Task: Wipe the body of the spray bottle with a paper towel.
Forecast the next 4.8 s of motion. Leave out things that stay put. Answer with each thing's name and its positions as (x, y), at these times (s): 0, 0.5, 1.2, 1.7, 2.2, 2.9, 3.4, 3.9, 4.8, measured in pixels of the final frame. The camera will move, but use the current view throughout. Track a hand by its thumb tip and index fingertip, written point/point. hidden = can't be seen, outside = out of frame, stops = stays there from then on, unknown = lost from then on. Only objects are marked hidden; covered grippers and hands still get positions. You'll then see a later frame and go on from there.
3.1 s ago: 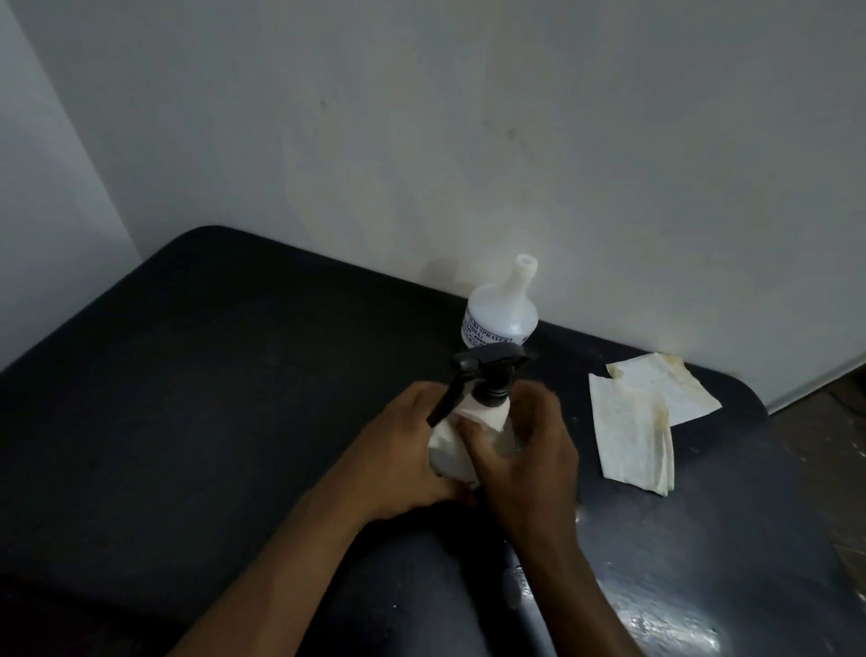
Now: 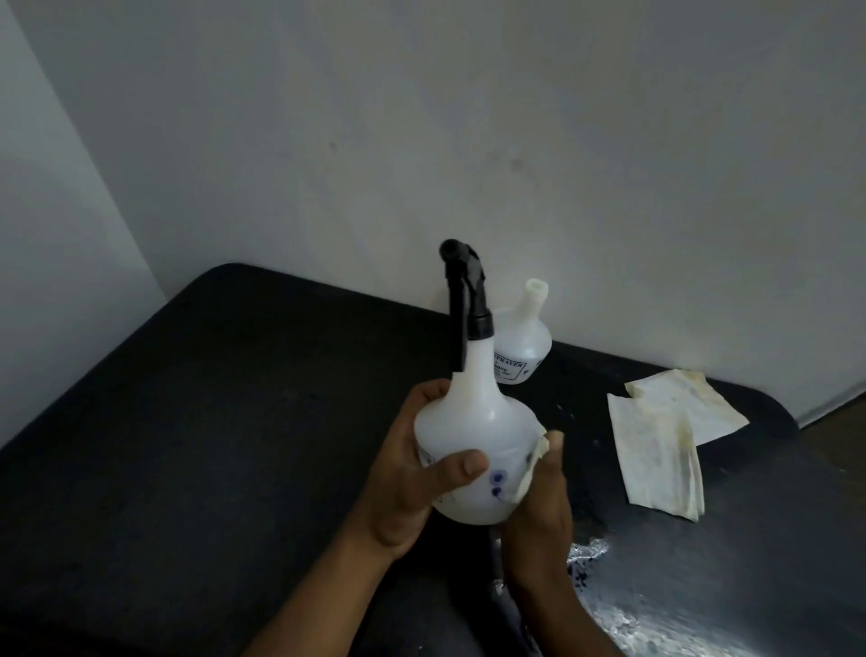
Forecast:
white spray bottle with black trigger: (476, 431) (454, 413) (517, 473) (491, 442) (487, 437) (485, 445) (481, 452) (489, 476) (454, 415)
crumpled white paper towel: (530, 467) (528, 421) (535, 427) (526, 437) (532, 436) (542, 417) (543, 436) (529, 430) (531, 436)
left hand: (492, 456)/(461, 388) (461, 425)/(450, 378) (548, 546)/(514, 418) (517, 523)/(486, 395) (519, 519)/(477, 387) (500, 522)/(478, 391) (493, 523)/(477, 395) (498, 558)/(497, 422) (484, 490)/(450, 380)
right hand: (525, 412)/(486, 424) (571, 421)/(517, 410) (525, 428)/(534, 417) (518, 441)/(513, 425) (514, 441)/(502, 431) (538, 429)/(537, 421) (532, 455)/(531, 442) (531, 443)/(527, 425) (520, 439)/(505, 421)

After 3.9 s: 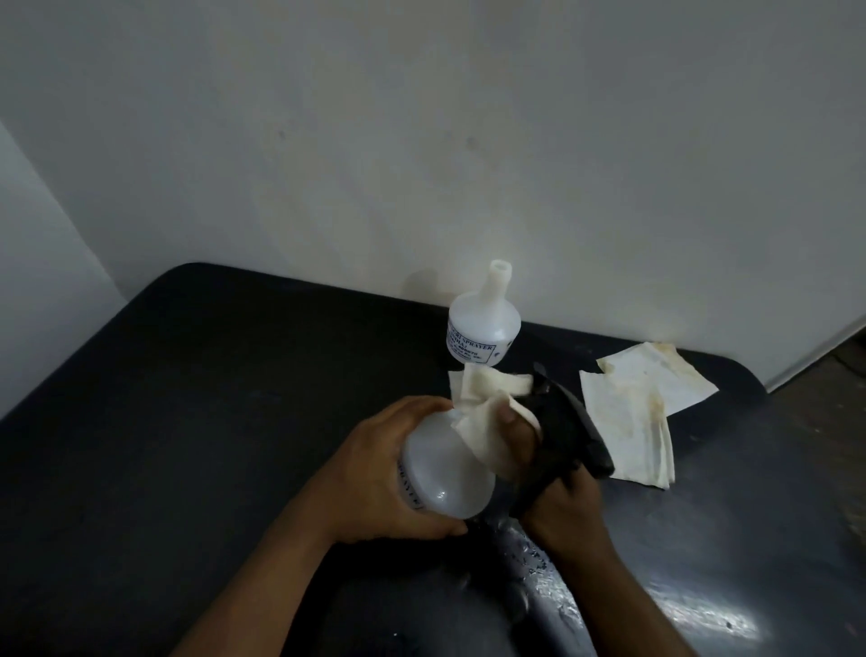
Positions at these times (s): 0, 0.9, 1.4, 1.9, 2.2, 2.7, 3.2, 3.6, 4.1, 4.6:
white spray bottle with black trigger: (455, 461) (416, 402) (403, 391) (388, 371) (392, 370) (425, 406) (442, 418) (387, 372) (423, 402) (393, 389)
crumpled white paper towel: (487, 410) (490, 417) (434, 406) (443, 441) (461, 445) (454, 492) (503, 380) (419, 420) (440, 444) (462, 469)
left hand: (466, 541)/(460, 406) (447, 474)/(412, 367) (432, 425)/(406, 359) (407, 403)/(386, 340) (418, 412)/(378, 333) (437, 476)/(422, 367) (472, 481)/(452, 383) (384, 372)/(405, 350) (466, 441)/(419, 359) (433, 425)/(386, 346)
right hand: (489, 424)/(486, 406) (481, 420)/(463, 404) (432, 458)/(438, 384) (438, 421)/(419, 387) (439, 427)/(435, 422) (480, 396)/(421, 404) (510, 397)/(488, 370) (409, 469)/(415, 405) (478, 407)/(418, 387) (455, 420)/(419, 477)

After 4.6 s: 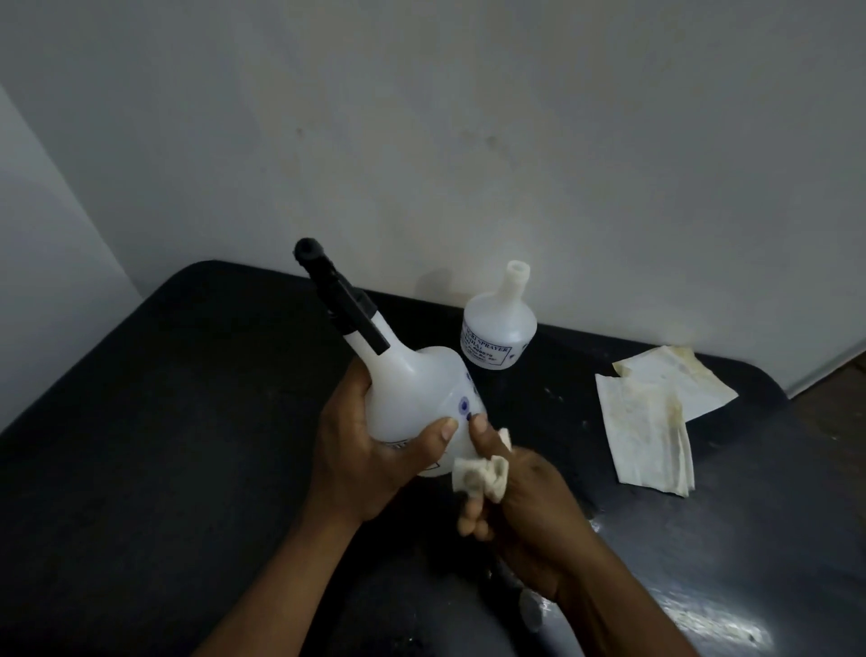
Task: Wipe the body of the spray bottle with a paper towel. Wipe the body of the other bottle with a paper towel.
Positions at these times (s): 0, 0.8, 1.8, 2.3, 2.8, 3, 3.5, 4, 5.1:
white spray bottle with black trigger: (413, 390) (396, 377) (468, 444) (471, 436) (474, 427) (412, 390) (370, 300) stops
white bottle without cap: (499, 322) (499, 322) (499, 322) (499, 322) (499, 322) (499, 322) (499, 322) (499, 322) (478, 436)
crumpled white paper towel: (483, 473) (459, 453) (520, 426) (526, 420) (531, 415) (544, 442) (520, 438) (517, 433) (574, 427)
left hand: (454, 428)/(406, 346) (412, 385)/(403, 352) (487, 448)/(458, 381) unknown
right hand: (476, 423)/(438, 480) (437, 478)/(450, 386) (521, 425)/(503, 371) unknown

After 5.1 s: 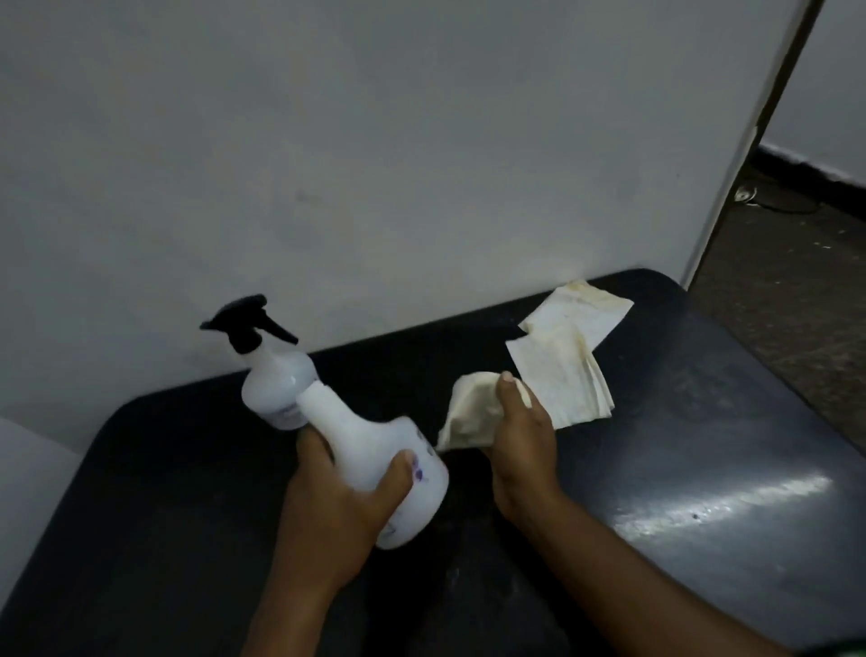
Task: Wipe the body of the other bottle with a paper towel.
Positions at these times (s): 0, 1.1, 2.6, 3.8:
white bottle without cap: (383, 463) (399, 487) (609, 469) outside
crumpled white paper towel: (476, 409) (425, 419) (677, 395) outside
left hand: (411, 465)/(351, 426) (443, 532)/(392, 443) (637, 530)/(600, 389) outside
right hand: (499, 377)/(484, 377) (411, 442)/(417, 419) (675, 402)/(678, 360) outside

